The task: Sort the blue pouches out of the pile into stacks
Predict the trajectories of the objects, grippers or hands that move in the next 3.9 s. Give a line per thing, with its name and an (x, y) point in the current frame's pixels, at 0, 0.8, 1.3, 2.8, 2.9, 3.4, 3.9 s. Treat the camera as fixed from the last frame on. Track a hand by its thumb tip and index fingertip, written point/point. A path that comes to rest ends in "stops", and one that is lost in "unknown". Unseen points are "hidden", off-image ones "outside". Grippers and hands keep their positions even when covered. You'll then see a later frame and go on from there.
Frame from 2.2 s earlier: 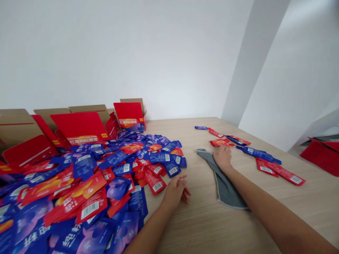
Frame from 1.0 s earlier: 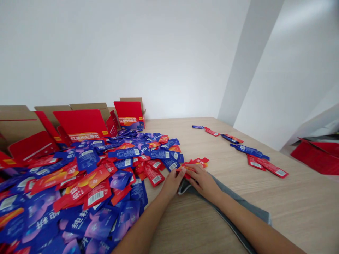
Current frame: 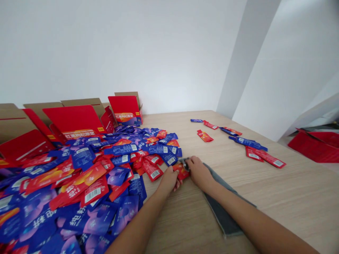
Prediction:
gray cloth: (222, 201) (222, 195) (229, 201) (222, 196) (221, 192) (217, 186) (217, 186)
red pouch: (181, 170) (186, 165) (179, 169) (183, 162) (182, 156) stops
red pouch: (204, 136) (204, 136) (204, 136) (204, 136) (204, 136) (201, 135) (191, 152)
left hand: (178, 172)/(182, 174) (177, 170)/(181, 165) (175, 171)/(179, 164) (186, 179)/(188, 168) (186, 177)/(185, 167) (188, 176)/(187, 167) (174, 162)/(169, 154)
right hand: (191, 170)/(184, 166) (208, 156)/(203, 158) (190, 175)/(182, 167) (197, 162)/(192, 160) (194, 159)/(189, 158) (203, 142)/(204, 140) (197, 147)/(195, 147)

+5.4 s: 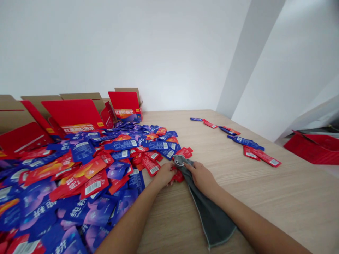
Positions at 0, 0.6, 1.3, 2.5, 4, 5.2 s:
gray cloth: (209, 210) (213, 197) (214, 201) (218, 189) (218, 189) (209, 190)
red pouch: (177, 176) (181, 164) (182, 170) hidden hidden hidden
blue pouch: (253, 145) (253, 145) (253, 145) (253, 145) (207, 143) hidden
left hand: (176, 170)/(180, 172) (173, 167)/(177, 164) (175, 171)/(181, 172) (168, 152)/(174, 156) (183, 166)/(187, 165) (183, 165)/(185, 175)
right hand: (194, 168)/(185, 161) (200, 164)/(194, 152) (197, 169)/(187, 162) (233, 142)/(239, 140) (192, 147)/(189, 147) (189, 151)/(185, 147)

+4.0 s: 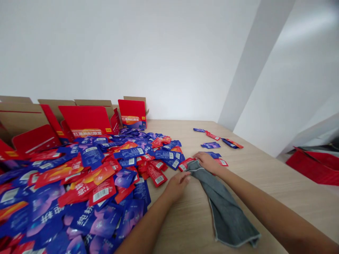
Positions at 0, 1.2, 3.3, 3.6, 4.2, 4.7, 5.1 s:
gray cloth: (224, 206) (214, 205) (214, 229) (215, 239) (215, 211) (218, 229) (214, 224)
blue pouch: (213, 155) hidden hidden (193, 172) (191, 173) (184, 174) (186, 178)
left hand: (189, 177)/(192, 176) (189, 177)/(190, 187) unknown
right hand: (196, 158)/(193, 158) (194, 162)/(190, 157) (193, 184)/(182, 172) (191, 192)/(181, 176) (210, 172)/(203, 160) (201, 183)/(189, 174) (197, 185)/(187, 174)

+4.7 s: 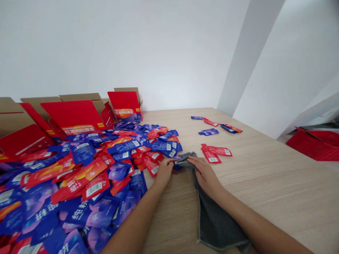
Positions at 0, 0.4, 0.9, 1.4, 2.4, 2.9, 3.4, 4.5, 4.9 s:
gray cloth: (215, 212) (212, 206) (216, 204) (217, 199) (216, 199) (211, 205) (214, 219) (210, 209) (215, 201)
blue pouch: (179, 163) (180, 167) (178, 161) (170, 156) hidden hidden hidden hidden hidden
red pouch: (221, 151) (221, 151) (221, 151) (214, 151) (180, 162) (182, 170) (179, 174) (181, 171) (154, 139)
left hand: (172, 165)/(178, 162) (178, 168)/(175, 163) (179, 160)/(176, 154) (171, 152)/(167, 147) (177, 164)/(177, 167) (181, 169)/(180, 173) (179, 170)/(179, 172) (177, 169)/(177, 163) (158, 140)/(152, 136)
right hand: (197, 171)/(185, 162) (194, 173)/(184, 163) (200, 162)/(191, 158) (218, 155)/(214, 150) (208, 160)/(201, 154) (194, 170)/(185, 161) (194, 174)/(184, 164) (193, 170)/(185, 161) (198, 160)/(193, 155)

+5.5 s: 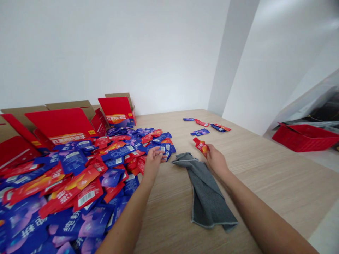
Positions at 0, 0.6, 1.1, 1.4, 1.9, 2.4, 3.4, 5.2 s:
gray cloth: (208, 194) (209, 201) (203, 210) (205, 202) (204, 212) (207, 186) (209, 199) (207, 202)
blue pouch: (200, 132) (200, 132) (200, 132) (200, 132) (200, 132) (200, 132) (200, 132) (183, 157)
red pouch: (202, 147) (172, 163) (172, 173) (175, 171) (169, 168) (182, 168) (180, 167) hidden
left hand: (163, 152)/(159, 148) (168, 162)/(166, 165) (173, 169)/(176, 171) (172, 170)/(174, 173) (174, 169)/(174, 174) (171, 170)/(177, 164) (172, 171)/(176, 169) (177, 170)/(177, 168)
right hand: (208, 151)/(205, 145) (188, 170)/(183, 160) (187, 171)/(176, 161) (187, 174)/(177, 164) (187, 176)/(176, 166) (204, 155)/(195, 146) (195, 167)/(190, 162) (182, 158)/(179, 154)

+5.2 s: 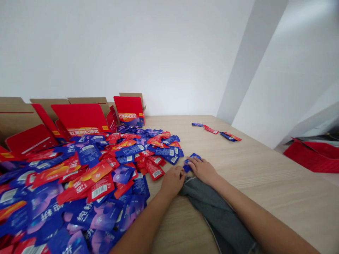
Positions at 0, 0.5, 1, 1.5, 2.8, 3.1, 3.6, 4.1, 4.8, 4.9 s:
gray cloth: (216, 212) (221, 223) (209, 198) (213, 197) (211, 193) (208, 192) (209, 193) (207, 190) (185, 173) (187, 173)
blue pouch: (192, 162) (189, 166) (192, 164) (189, 166) (186, 176) (187, 174) (153, 131) hidden hidden hidden
left hand: (185, 174)/(185, 172) (182, 175)/(181, 171) (179, 174)/(183, 166) (180, 178)/(181, 167) (185, 174)/(183, 178) (186, 175)/(183, 179) (160, 144)/(158, 147) (191, 178)/(195, 176) (191, 183)/(193, 181) (190, 181)/(193, 179)
right hand: (191, 163)/(187, 158) (199, 192)/(191, 184) (184, 179)/(178, 167) (190, 179)/(181, 169) (196, 182)/(184, 168) (198, 178)/(186, 165) (199, 178)/(186, 169) (196, 157)/(194, 152) (206, 130)/(211, 129) (206, 130)/(209, 130)

